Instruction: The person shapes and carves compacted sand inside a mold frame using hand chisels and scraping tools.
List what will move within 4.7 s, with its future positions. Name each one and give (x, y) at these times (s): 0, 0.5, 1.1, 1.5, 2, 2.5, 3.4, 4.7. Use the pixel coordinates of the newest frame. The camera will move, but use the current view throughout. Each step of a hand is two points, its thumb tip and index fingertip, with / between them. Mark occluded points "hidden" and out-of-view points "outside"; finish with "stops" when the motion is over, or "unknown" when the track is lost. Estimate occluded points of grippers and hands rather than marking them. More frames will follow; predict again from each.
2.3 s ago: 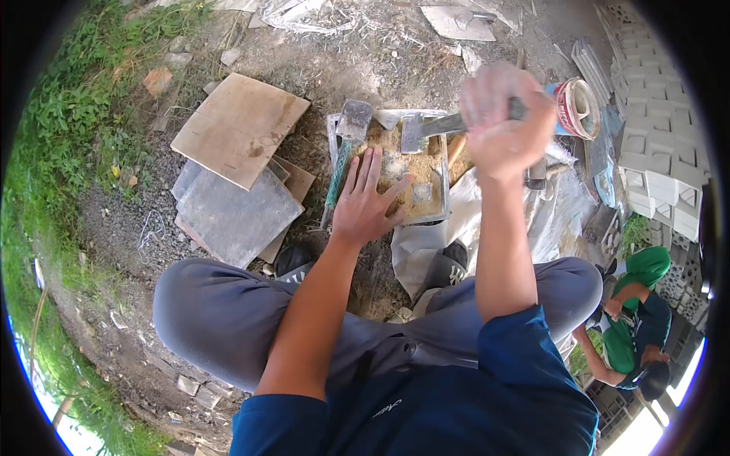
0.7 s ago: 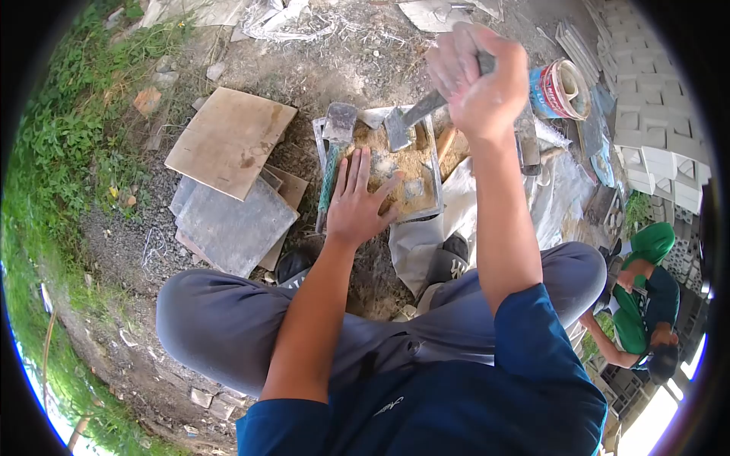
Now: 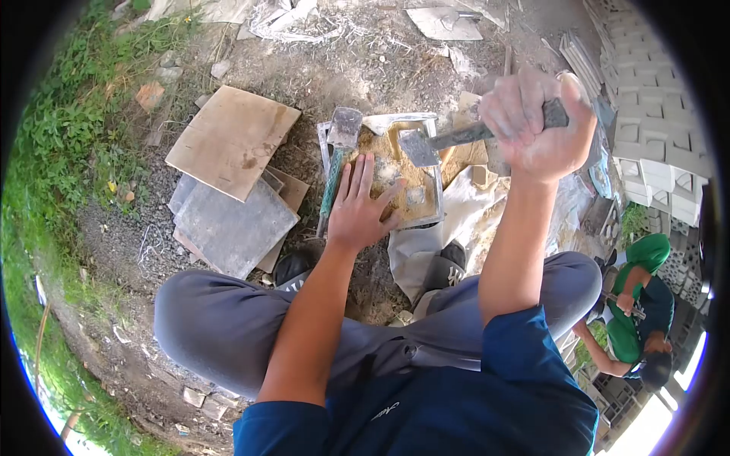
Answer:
long metal chisel with flat wide blade: (470, 135) (496, 153) (494, 156) (484, 150) (467, 137) (464, 119) (454, 117) (457, 120)
right hand: (572, 80)/(542, 127) (616, 129)/(547, 136) (563, 121)/(542, 174) (537, 135)/(518, 180) (514, 147)/(506, 186) (509, 130)/(501, 162) (497, 112)/(493, 148) (501, 107)/(502, 150)

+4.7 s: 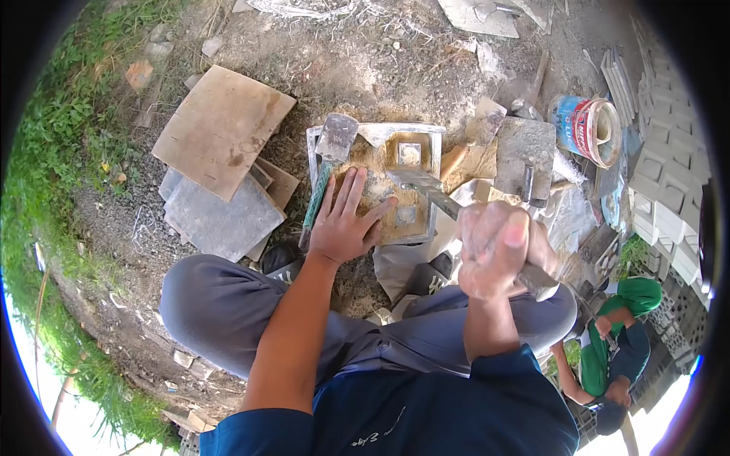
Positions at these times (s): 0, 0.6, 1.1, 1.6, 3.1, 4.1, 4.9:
long metal chisel with flat wide blade: (452, 209) (455, 214) (454, 221) (458, 246) (417, 214) (394, 176) (404, 154)
left hand: (375, 221)/(397, 198) (373, 219)/(394, 196) (375, 223)/(395, 201) (376, 235)/(391, 215) (379, 229)/(389, 199) (406, 135)/(391, 132) (433, 96)/(394, 107)
right hand: (511, 216)/(495, 254) (512, 230)/(495, 266) (511, 176)/(485, 218) (573, 208)/(522, 238) (403, 223)/(424, 194) (599, 251)/(601, 217) (571, 215)/(570, 187)

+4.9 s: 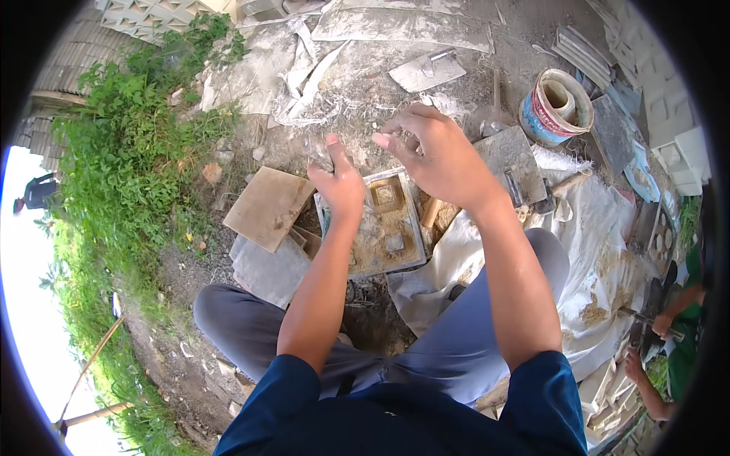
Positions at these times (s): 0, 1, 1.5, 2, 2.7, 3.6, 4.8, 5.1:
long metal chisel with flat wide blade: (341, 180) (350, 180) (346, 188) (346, 193) (346, 188) (367, 182) (300, 211) (296, 217)
left hand: (331, 139)/(333, 157) (323, 135)/(327, 149) (319, 142)/(324, 155) (323, 139)/(327, 153) (323, 142)/(335, 151) (383, 169)/(374, 154) (350, 240)/(322, 211) (353, 242)/(315, 212)
right hand: (385, 141)/(396, 131) (388, 146)/(398, 137) (390, 148)/(398, 141) (386, 153)/(401, 146) (393, 150)/(404, 139) (350, 174)/(353, 148) (279, 173)/(295, 193) (275, 175)/(296, 200)

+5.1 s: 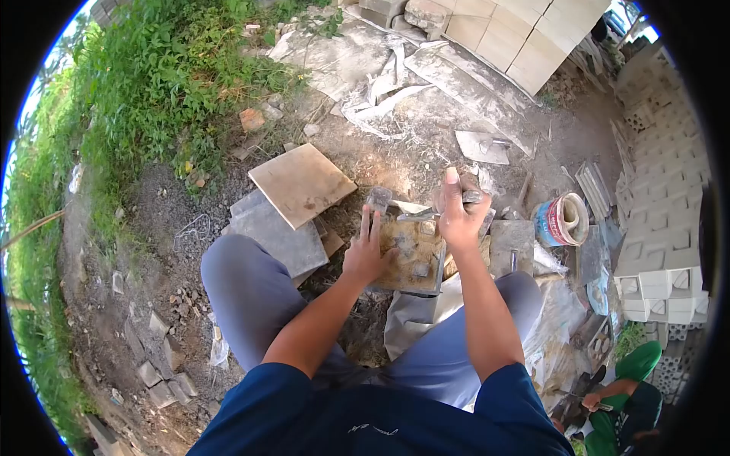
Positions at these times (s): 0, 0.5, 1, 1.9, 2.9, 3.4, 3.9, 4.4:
long metal chisel with flat wide blade: (439, 212) (433, 213) (428, 219) (431, 210) (419, 209) (428, 213) (423, 217) (428, 213)
right hand: (449, 172)/(443, 199) (437, 170)/(434, 199) (437, 176)/(432, 204) (435, 165)/(432, 194) (420, 170)/(419, 198) (437, 171)/(433, 198) (430, 175)/(431, 204) (436, 173)/(435, 203)

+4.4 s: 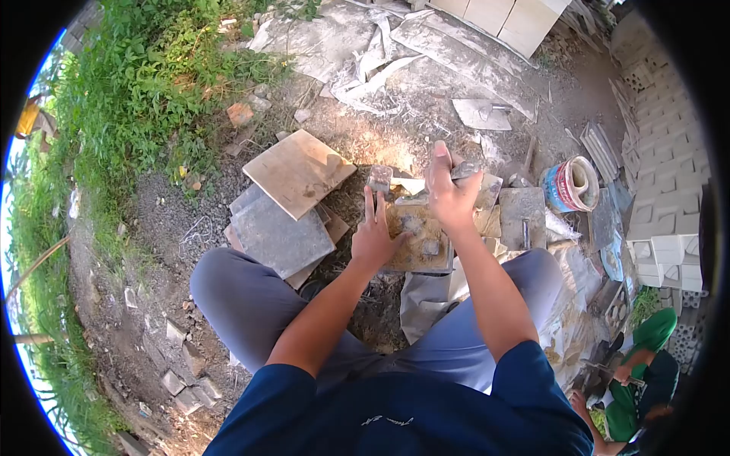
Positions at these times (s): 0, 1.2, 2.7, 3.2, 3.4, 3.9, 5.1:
long metal chisel with flat wide blade: (431, 192) (425, 192) (411, 165) stops
left hand: (409, 235)/(376, 192) (411, 236)/(378, 193) (388, 172)/(384, 175) (388, 175)/(383, 178) (388, 171)/(384, 173) (386, 175)/(383, 179) (387, 178)/(382, 182)

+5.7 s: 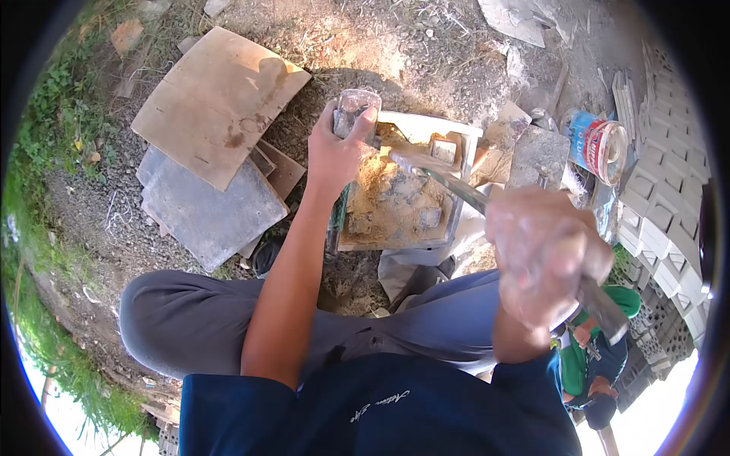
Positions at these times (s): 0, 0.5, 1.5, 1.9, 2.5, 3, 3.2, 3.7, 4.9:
long metal chisel with flat wide blade: (474, 199) (473, 204) (479, 200) (482, 206) (468, 223) (472, 233) (475, 224) (487, 303) (405, 309)
left hand: (373, 110)/(361, 106) (372, 116)/(359, 113) (374, 112)/(361, 107) (375, 112)/(359, 109) (376, 113)/(362, 117) (375, 108)/(360, 109) (375, 110)/(360, 111) (336, 146)/(333, 130) (346, 217)/(316, 168)
right hand: (544, 248)/(533, 257) (516, 231)/(515, 252) (627, 222)/(556, 232) (634, 249)/(574, 256) (592, 292)/(542, 271) (593, 286)/(546, 267) (585, 273)/(552, 255) (575, 289)/(523, 304) (444, 270)/(417, 299)

